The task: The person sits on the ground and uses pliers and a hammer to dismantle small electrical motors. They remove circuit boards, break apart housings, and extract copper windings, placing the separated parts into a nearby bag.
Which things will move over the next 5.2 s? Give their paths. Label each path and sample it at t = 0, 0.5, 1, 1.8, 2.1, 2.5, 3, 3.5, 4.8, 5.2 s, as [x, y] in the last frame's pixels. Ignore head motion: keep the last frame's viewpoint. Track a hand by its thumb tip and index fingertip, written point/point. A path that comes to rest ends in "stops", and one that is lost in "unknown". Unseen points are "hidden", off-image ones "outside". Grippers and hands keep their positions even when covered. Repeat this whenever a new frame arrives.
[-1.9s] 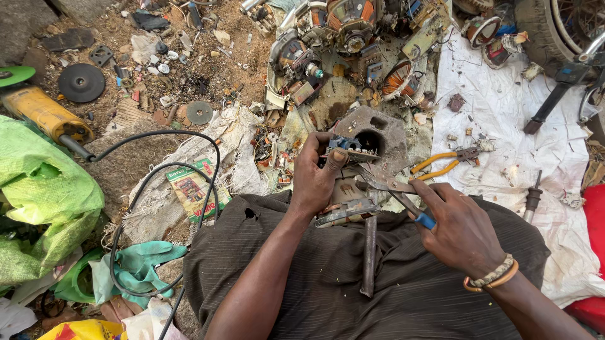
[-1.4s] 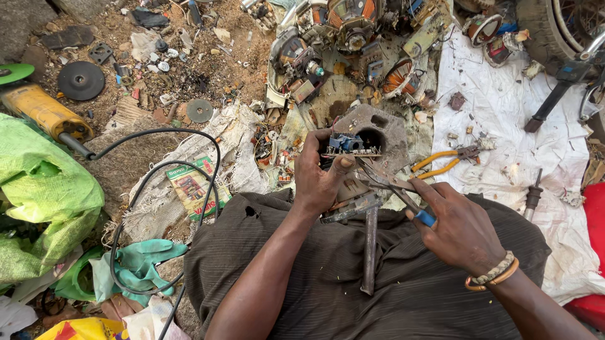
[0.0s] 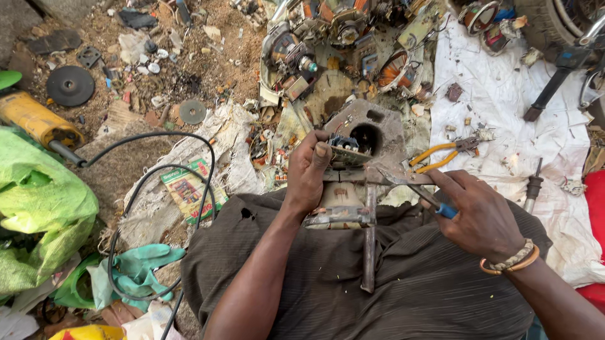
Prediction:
blue-handled metal snips: [419, 185] [415, 186] [426, 205] [426, 208] [425, 210] [432, 212] [424, 225] [401, 226] [390, 199] [385, 188]
small green circuit board: [346, 148] [353, 150] [362, 179] [359, 172] [353, 174] [359, 185] [358, 191] [375, 187] [358, 152] [348, 149]
cone-shaped copper coil assembly: [340, 203] [339, 205] [327, 234] [333, 227] [329, 229] [327, 236] [323, 241] [344, 234] [351, 206] [346, 195]
left hand: [322, 150]/[333, 143] [332, 150]/[338, 146] [346, 150]/[349, 178] [334, 152]/[333, 171] [326, 152]/[357, 160] [338, 159]/[360, 167] [339, 166]/[358, 175] [366, 170]/[361, 176] [344, 142]/[347, 150] [339, 140]/[336, 146]
right hand: [433, 206]/[430, 169] [444, 211]/[429, 172] [452, 211]/[426, 184] [440, 228]/[433, 188] [455, 234]/[429, 189] [478, 229]/[438, 193] [435, 247]/[416, 206] [430, 244]/[407, 204] [405, 223]/[404, 184] [387, 211]/[399, 179]

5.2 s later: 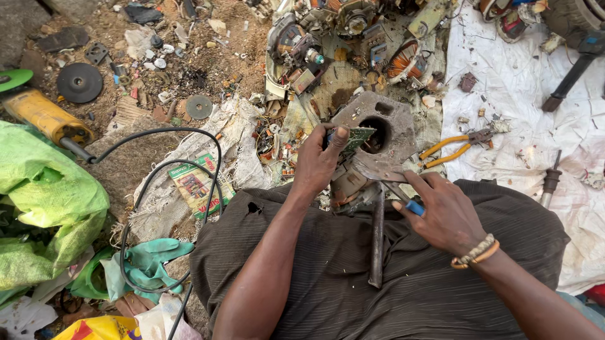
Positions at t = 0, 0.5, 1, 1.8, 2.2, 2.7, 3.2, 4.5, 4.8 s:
blue-handled metal snips: [392, 181] [382, 175] [392, 182] [382, 182] [394, 182] [384, 174] [378, 164] [374, 159] [370, 174]
small green circuit board: [354, 143] [353, 146] [357, 148] [348, 147] [344, 144] [332, 136] [337, 138] [336, 142] [331, 139]
cone-shaped copper coil assembly: [352, 189] [357, 189] [353, 193] [351, 191] [342, 187] [329, 178] stops
left hand: [344, 133]/[341, 139] [366, 148]/[346, 143] [359, 137]/[343, 146] [368, 146]/[343, 151] [347, 130]/[334, 146] [328, 124]/[321, 124] [333, 126]/[332, 126] [329, 128]/[324, 125] [323, 121]/[319, 125]
right hand: [394, 205]/[406, 172] [394, 200]/[398, 168] [401, 202]/[409, 178] [391, 198]/[397, 176] [399, 201]/[409, 176] [388, 196]/[395, 167] [393, 181]/[391, 156] [406, 169]/[388, 148] [399, 181]/[379, 161]

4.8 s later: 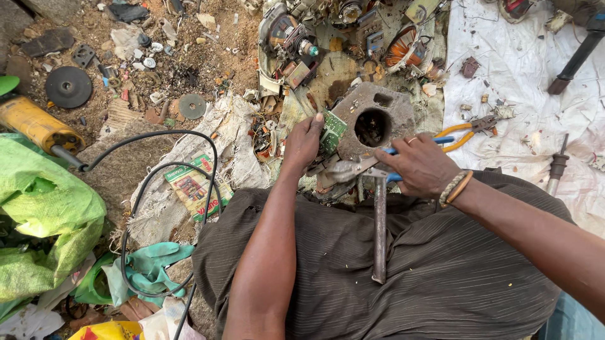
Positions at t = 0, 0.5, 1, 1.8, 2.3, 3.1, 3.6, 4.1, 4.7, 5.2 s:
blue-handled metal snips: [372, 166] [376, 155] [379, 155] [477, 124] [439, 124] stops
metal-handled hammer: [380, 221] [380, 221] [380, 221] [380, 221] [380, 221] [380, 221] [380, 221] [380, 221] [387, 195] [376, 179]
small green circuit board: [331, 132] [323, 125] [297, 103] [382, 91] [445, 81] stops
cone-shaped copper coil assembly: [332, 179] [332, 179] [332, 179] [332, 179] [336, 153] [327, 140] [349, 137] [353, 137] [333, 133] [327, 129]
left hand: [321, 115]/[318, 119] [325, 121]/[309, 127] [281, 99]/[298, 104] [311, 140]/[290, 119] [295, 143]/[290, 139] [326, 137]/[295, 108] [311, 137]/[303, 117] [320, 128]/[315, 125] [324, 137]/[306, 131] [326, 135]/[312, 131]
right hand: [401, 172]/[379, 152] [391, 169]/[389, 143] [392, 170]/[389, 141] [461, 121]/[466, 121] [422, 133]/[429, 122] [347, 191]/[350, 170] [366, 190]/[381, 164] [378, 159]/[378, 141] [374, 200]/[375, 187] [364, 189]/[380, 162]

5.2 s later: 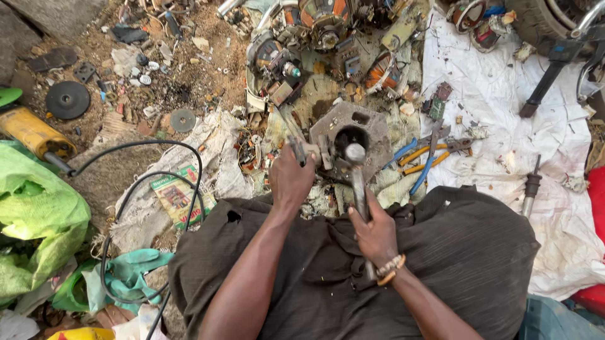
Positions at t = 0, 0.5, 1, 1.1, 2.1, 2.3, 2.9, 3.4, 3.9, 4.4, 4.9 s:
metal-handled hammer: [360, 198] [357, 243] [348, 244] [348, 244] [348, 244] [348, 244] [348, 244] [358, 254] [370, 246] [391, 205] [391, 196]
cone-shaped copper coil assembly: [310, 151] [288, 143] [280, 129] [283, 131] [295, 128] [329, 136] [331, 168] [336, 144] [329, 157] [341, 152] [344, 152]
left hand: [315, 155]/[302, 152] [285, 144]/[281, 146] [281, 133]/[271, 128] [281, 127]/[272, 127] [293, 136]/[290, 133] [315, 146]/[316, 136] [335, 200]/[313, 134] [330, 181]/[308, 132] [316, 189]/[302, 136] [327, 185]/[318, 138] [329, 185]/[315, 136]
right hand: [351, 208]/[367, 182] [350, 242]/[348, 230] [347, 148]/[350, 149] [342, 144]/[345, 144] [208, 84]/[203, 46] [298, 147]/[302, 98] [345, 172]/[350, 162] [347, 249]/[363, 235] [356, 231]/[355, 218] [386, 191]/[408, 153] [387, 182]/[388, 170]

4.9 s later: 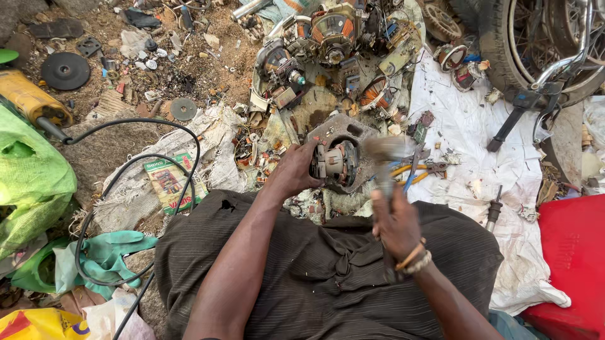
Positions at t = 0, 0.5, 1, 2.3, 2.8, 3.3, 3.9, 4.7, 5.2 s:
metal-handled hammer: [386, 196] [379, 187] [399, 185] [354, 186] [349, 253] [345, 257] stops
cone-shaped copper coil assembly: [336, 162] [335, 158] [336, 163] [334, 163] [342, 174] [324, 198] stops
left hand: [323, 188]/[315, 141] [324, 186]/[316, 138] [325, 188]/[316, 141] [326, 188]/[315, 138] [335, 176]/[328, 148] [299, 125]/[300, 127] [252, 89]/[266, 93] [98, 109]/[107, 101] [127, 104]/[137, 99]
right hand: [383, 185]/[382, 177] [368, 183]/[368, 195] [390, 196]/[391, 176] [343, 190]/[347, 196] [343, 235]/[333, 241] [372, 167]/[375, 163] [334, 93]/[324, 94] [213, 49]/[214, 51] [158, 202]/[138, 173]

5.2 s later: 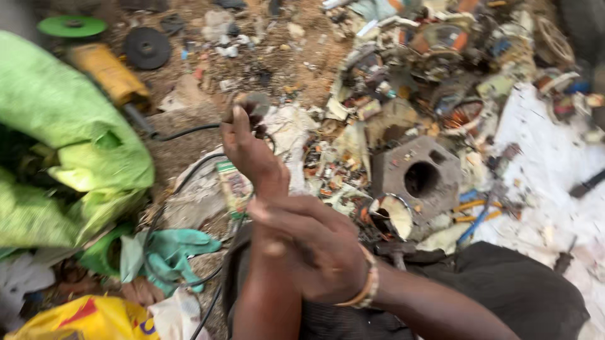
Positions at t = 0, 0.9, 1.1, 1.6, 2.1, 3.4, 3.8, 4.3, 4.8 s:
metal-handled hammer: [399, 260] [399, 260] [399, 260] [399, 260] [399, 260] [399, 260] [411, 309] [412, 296] outside
cone-shaped copper coil assembly: [387, 217] [372, 173] [348, 167] [359, 170] [364, 171] [386, 213] [384, 168] [388, 160] [386, 165]
left hand: [247, 111]/[255, 106] [397, 210]/[395, 193] [383, 189]/[370, 181] [354, 185]/[353, 180] [364, 192]/[365, 190] [421, 179]/[406, 199] [386, 147]/[371, 172] [389, 184]/[382, 179] [383, 191]/[377, 185]
right hand: [282, 244]/[275, 217] [458, 192]/[454, 188] [426, 191]/[424, 192] [454, 180]/[451, 178] [499, 231]/[499, 225] [450, 226]/[434, 214] [407, 270]/[420, 268] [407, 278]/[402, 273] [560, 307]/[565, 282]

